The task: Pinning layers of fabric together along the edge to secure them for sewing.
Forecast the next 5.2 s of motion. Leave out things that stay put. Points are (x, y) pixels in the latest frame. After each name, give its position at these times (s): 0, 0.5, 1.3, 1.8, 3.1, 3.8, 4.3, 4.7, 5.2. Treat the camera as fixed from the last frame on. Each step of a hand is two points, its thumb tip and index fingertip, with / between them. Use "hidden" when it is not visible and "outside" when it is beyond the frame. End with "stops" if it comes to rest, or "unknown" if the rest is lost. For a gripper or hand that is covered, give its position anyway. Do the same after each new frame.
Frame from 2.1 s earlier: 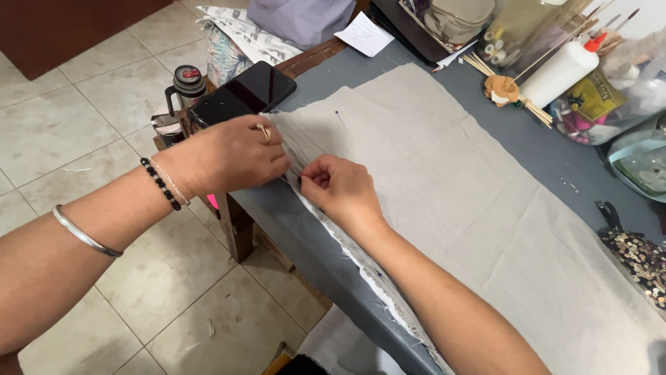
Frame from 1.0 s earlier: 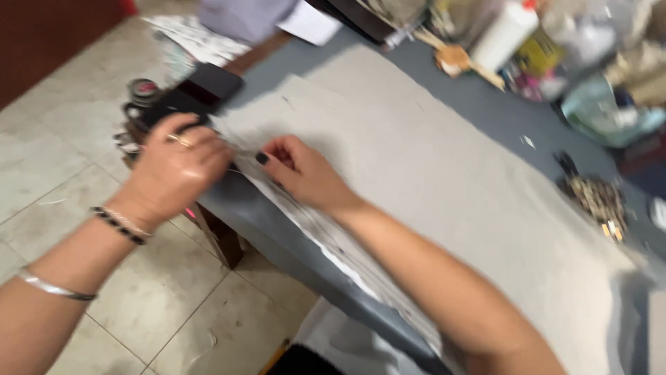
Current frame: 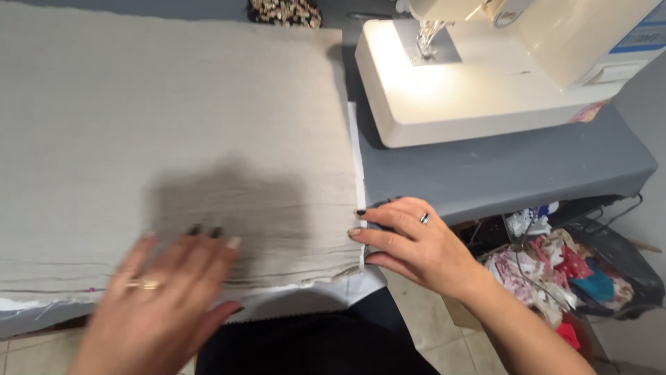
grey fabric panel: (146, 151) (168, 156) (162, 186) (170, 192) (132, 162) (108, 185) (127, 184) (159, 183) (133, 181)
white fabric panel: (26, 305) (26, 305) (176, 287) (161, 281) (147, 311) (141, 290) (164, 280) (209, 281) (240, 276)
left hand: (233, 302)/(223, 242) (314, 277)/(323, 252) (320, 312)/(325, 317) (314, 289)/(329, 294) (304, 277)/(273, 211) (217, 282)/(229, 291) (261, 271)/(274, 271) (278, 280)/(294, 290) (273, 289)/(287, 291)
right hand: (366, 260)/(357, 234) (352, 255)/(345, 254) (369, 267)/(366, 274) (352, 285)/(348, 284) unknown

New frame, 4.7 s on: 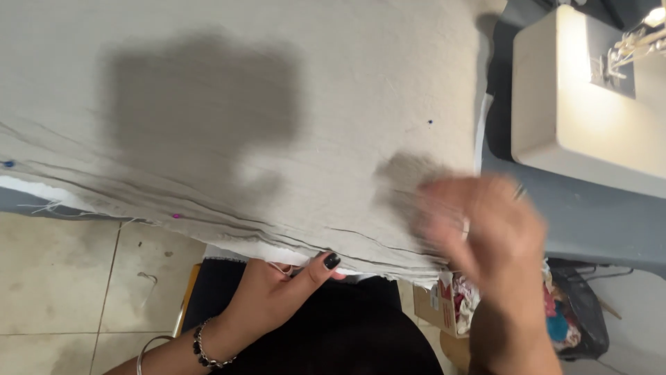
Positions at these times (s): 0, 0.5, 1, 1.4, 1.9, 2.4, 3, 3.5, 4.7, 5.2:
grey fabric panel: (234, 109) (220, 103) (173, 102) (142, 118) (133, 102) (78, 126) (94, 98) (131, 64) (202, 69) (202, 69)
white fabric panel: (276, 253) (301, 251) (128, 234) (87, 231) (155, 247) (127, 256) (136, 256) (38, 235) (580, 233) (580, 233)
pink-headed pin: (177, 216) (177, 216) (177, 216) (233, 262) (294, 185) (339, 126) stops
blue-headed pin: (8, 164) (8, 164) (8, 164) (8, 164) (8, 164) (90, 245) (133, 190) (188, 119) hidden (342, 82)
left hand: (331, 263)/(340, 276) (320, 270)/(326, 271) (192, 245)/(222, 244) (239, 256)/(258, 258) (127, 244)/(157, 246) (114, 251)/(128, 254) outside/(24, 238) outside outside unknown
right hand: (434, 189)/(437, 168) (422, 251)/(423, 241) (447, 274)/(416, 264) (257, 263)/(245, 249) (334, 139)/(338, 144) (77, 255)/(68, 245) (327, 108)/(329, 96) outside (353, 78)/(345, 75) (342, 78)/(344, 72)

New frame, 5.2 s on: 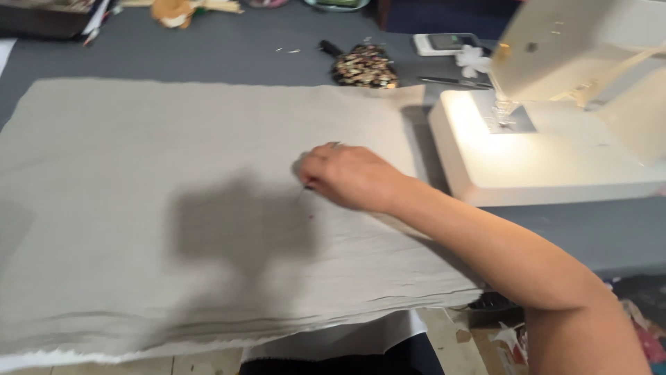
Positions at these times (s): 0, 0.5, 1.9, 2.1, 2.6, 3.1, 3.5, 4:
grey fabric panel: (208, 208) (208, 208) (208, 208) (208, 208) (208, 208) (208, 208) (208, 208) (218, 198)
blue-headed pin: (305, 189) hidden (571, 135) stops
right hand: (309, 184)/(310, 179) (385, 186)/(370, 185) (490, 208)/(469, 190) (425, 204)/(407, 183) (505, 187)/(507, 180) (621, 141)/(616, 135) (591, 236)/(581, 223) (468, 286)/(467, 249)

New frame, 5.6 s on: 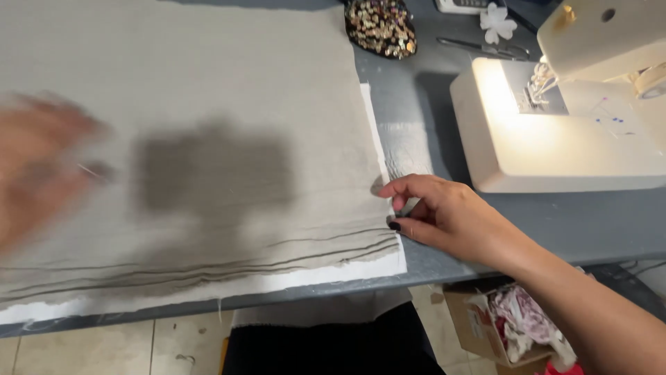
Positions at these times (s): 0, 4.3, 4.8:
grey fabric panel: (177, 151) (161, 170) (221, 158)
right hand: (396, 222)/(380, 195) (413, 227)/(411, 225) (431, 197)/(433, 185)

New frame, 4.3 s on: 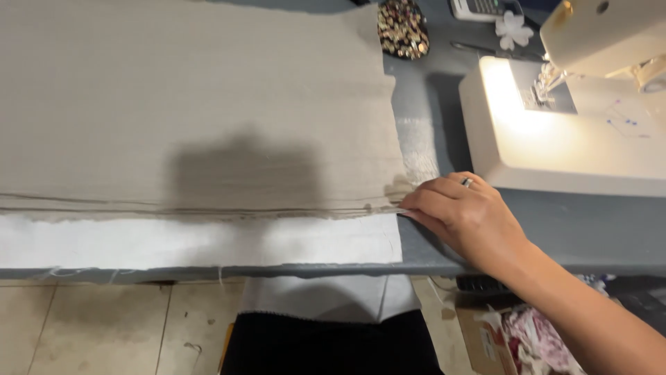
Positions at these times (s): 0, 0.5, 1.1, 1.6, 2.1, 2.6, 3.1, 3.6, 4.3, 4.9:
grey fabric panel: (177, 109) (213, 97) (227, 152) (263, 134) (264, 137) (264, 145) (250, 146) (250, 154) (254, 162) (253, 168)
right hand: (407, 207)/(405, 205) (421, 173)/(423, 162) (400, 260)/(397, 255) (420, 253)/(426, 246) (394, 241)/(376, 210) (402, 238)/(382, 210) (402, 235)/(388, 231) (407, 236)/(388, 231) (388, 261)/(376, 255) (391, 282)/(378, 270)

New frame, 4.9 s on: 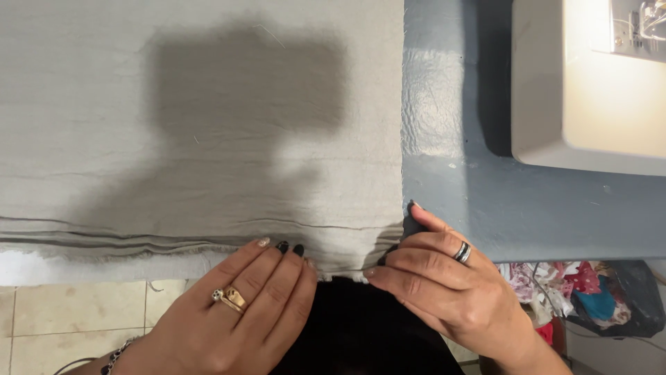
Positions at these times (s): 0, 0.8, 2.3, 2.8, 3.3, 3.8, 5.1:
grey fabric panel: (187, 125) (173, 121) (176, 114) (179, 119) (182, 120) (170, 122) (148, 132)
left hand: (299, 294)/(309, 268) (334, 255)/(352, 241) (338, 265)/(346, 246) (327, 292)/(345, 255) (324, 315)/(343, 265) (291, 300)/(313, 265) (315, 283)/(321, 263)
right hand: (387, 293)/(371, 271) (402, 269)/(391, 261) (385, 272)/(373, 253) (388, 267)/(375, 260) (371, 275)/(375, 266) (360, 274)/(349, 260) (360, 276)/(356, 263)

